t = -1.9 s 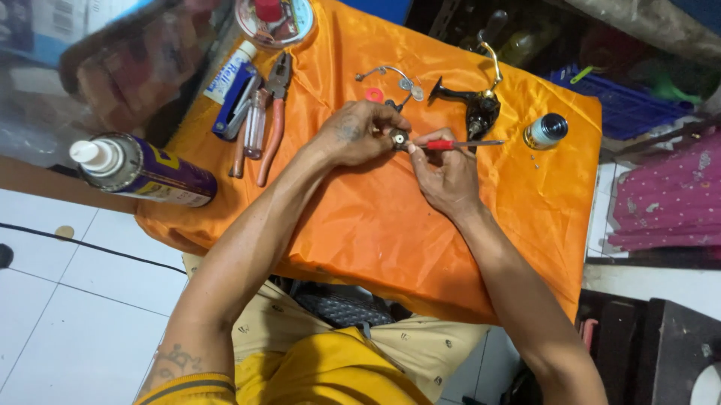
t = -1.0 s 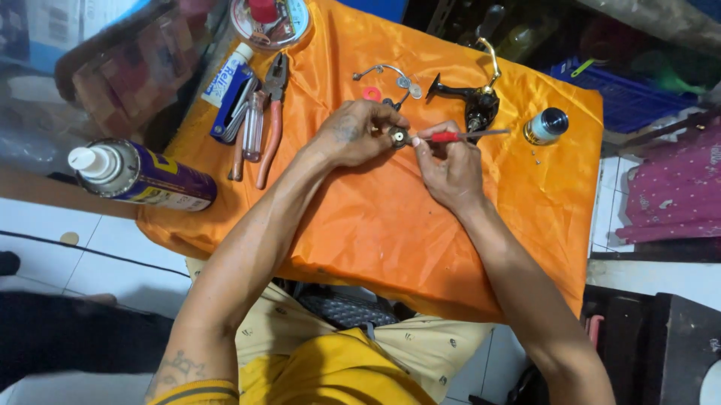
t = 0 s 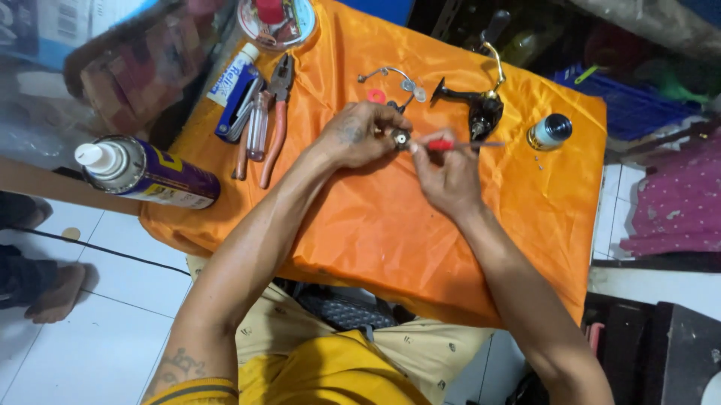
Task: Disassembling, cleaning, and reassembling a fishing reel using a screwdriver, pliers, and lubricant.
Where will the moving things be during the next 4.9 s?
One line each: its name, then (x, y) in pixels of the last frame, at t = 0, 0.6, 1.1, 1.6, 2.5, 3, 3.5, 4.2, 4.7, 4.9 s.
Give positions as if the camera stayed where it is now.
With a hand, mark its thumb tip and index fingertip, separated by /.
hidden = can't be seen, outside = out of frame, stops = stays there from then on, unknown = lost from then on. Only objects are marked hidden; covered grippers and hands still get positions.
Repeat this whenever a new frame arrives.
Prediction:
red-handled screwdriver: (448, 145) (448, 148) (501, 137) (473, 136) (457, 142) (467, 143) (466, 146) (468, 141) stops
right hand: (414, 146)/(418, 145) (413, 148)/(415, 145) (452, 124)/(455, 122) (428, 139)/(435, 133) (418, 150)/(423, 145) (428, 144)/(433, 140) (423, 144)/(427, 141) (428, 140)/(432, 137) stops

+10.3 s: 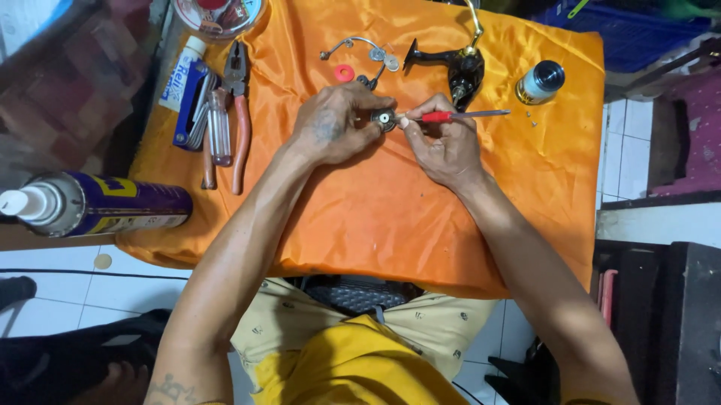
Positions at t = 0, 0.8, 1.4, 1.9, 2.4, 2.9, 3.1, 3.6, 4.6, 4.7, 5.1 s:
red-handled screwdriver: (447, 116) (450, 110) (447, 113) (470, 105) (418, 110) (384, 139) stops
round black and gold reel knob: (384, 119) (384, 118) (384, 119) (386, 119) (374, 30) (401, 6) outside (425, 62) (386, 149) (368, 161) (277, 183)
crumpled beige cleaning rag: hidden hidden hidden hidden (328, 68) (346, 57) hidden hidden (409, 151) (383, 166) (313, 179)
left hand: (377, 127)/(393, 102) (376, 127)/(394, 103) (376, 127)/(393, 103) (381, 130)/(389, 104) (382, 41)/(367, 5) (413, 28)/outside (385, 16)/(373, 5) (429, 77)/(415, 62) (373, 163)/(393, 110) (356, 174)/(377, 117) (260, 185)/(267, 159)
right hand: (406, 118)/(409, 115) (410, 114)/(412, 109) (406, 119)/(413, 114) (412, 107)/(417, 100) (397, 133)/(401, 118) (387, 152)/(376, 125) (398, 131)/(402, 110) (427, 125)/(423, 107) (407, 161)/(416, 123) (387, 169)/(377, 142) (318, 186)/(308, 159)

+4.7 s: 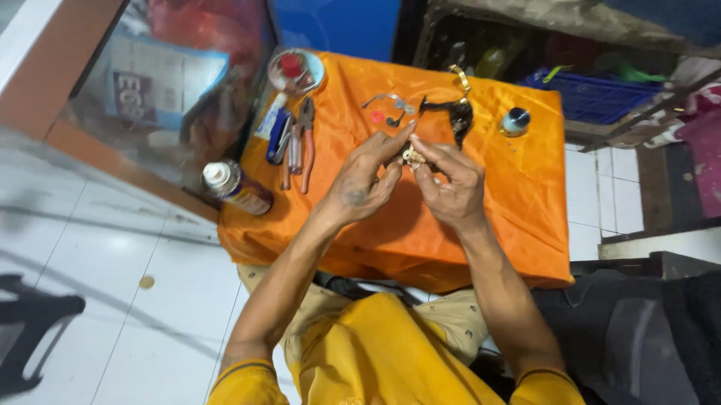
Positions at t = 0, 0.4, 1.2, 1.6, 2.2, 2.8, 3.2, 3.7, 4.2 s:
round black and gold reel knob: (406, 153) (346, 170) (309, 195) (312, 194) (306, 203) (340, 194) (348, 189) (351, 188) (362, 213)
crumpled beige cleaning rag: (415, 155) (365, 173) (332, 194) (336, 196) (332, 208) (373, 164) (359, 184) (360, 188) (373, 211)
left hand: (398, 162)/(412, 127) (337, 170)/(342, 155) (306, 202)/(307, 171) (305, 192)/(305, 180) (310, 211)/(301, 191) (337, 205)/(327, 169) (347, 201)/(340, 176) (344, 190)/(337, 180) (359, 202)/(358, 209)
right hand: (416, 159)/(412, 140) (368, 179)/(363, 160) (330, 200)/(313, 178) (332, 199)/(324, 179) (330, 211)/(323, 197) (369, 164)/(364, 147) (361, 182)/(355, 175) (358, 189)/(350, 173) (369, 210)/(363, 204)

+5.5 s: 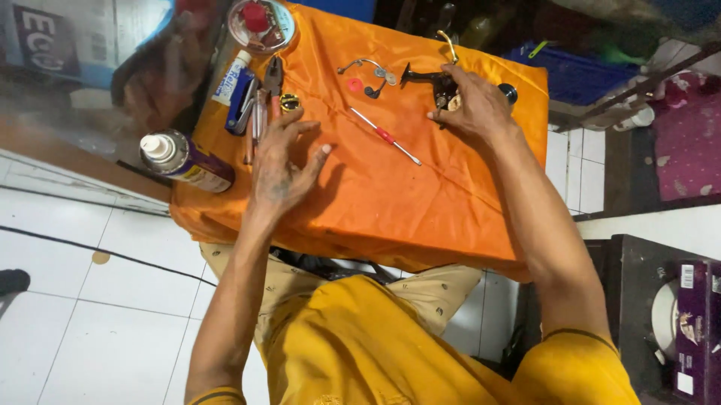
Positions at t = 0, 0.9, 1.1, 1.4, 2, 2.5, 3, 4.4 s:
round black and gold reel knob: (290, 102) (290, 102) (290, 102) (290, 102) (302, 97) (336, 60) stops
black fishing reel body with gold crank: (444, 88) (393, 150) (368, 191) (334, 193) (309, 205) (308, 200) (354, 187) (381, 207)
crumpled beige cleaning rag: (454, 104) (424, 157) (400, 192) (377, 184) (318, 98) (380, 50) (399, 99) (422, 216)
left hand: (327, 146)/(315, 125) (387, 181)/(319, 118) (337, 236)/(368, 137) (292, 180)/(348, 153) (276, 193)/(332, 174) (278, 191)/(331, 173) (329, 172)/(373, 156) (286, 222)/(379, 143)
right hand: (430, 115)/(444, 66) (386, 166)/(388, 122) (362, 203)/(372, 166) (341, 192)/(339, 141) (294, 108)/(304, 90) (353, 55)/(364, 33) (375, 102)/(376, 85) (375, 223)/(413, 211)

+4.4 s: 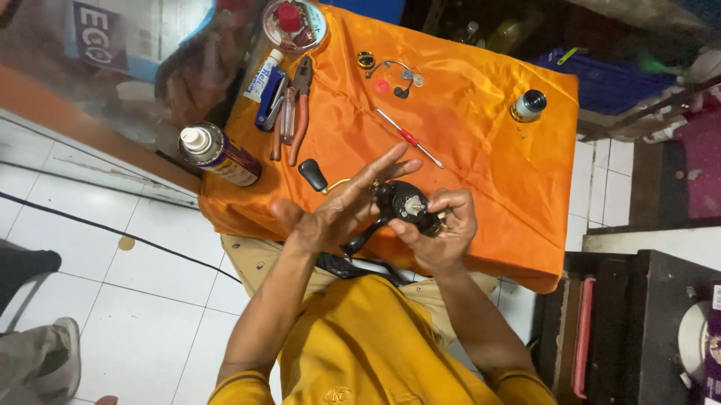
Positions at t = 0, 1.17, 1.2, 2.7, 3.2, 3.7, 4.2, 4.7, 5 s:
black fishing reel body with gold crank: (403, 205) (368, 158) (366, 156) (364, 170) (368, 188) (379, 188) (377, 192) (366, 196) (369, 201)
crumpled beige cleaning rag: (444, 216) (382, 205) (381, 210) hidden hidden hidden hidden hidden hidden
left hand: (316, 212)/(406, 140) (304, 188)/(360, 133) (304, 189)/(359, 134) (300, 160)/(369, 153) (308, 159)/(378, 158) (330, 194)/(377, 156) (366, 167)/(400, 165) (379, 158)/(378, 185) (383, 166)/(376, 188)
right hand: (396, 221)/(435, 210) (384, 211)/(380, 194) (377, 211)/(381, 195) (361, 194)/(386, 166) (359, 213)/(385, 205) (365, 207)/(396, 206) (362, 215)/(376, 210) (387, 213)/(384, 188) (386, 209)/(377, 198)

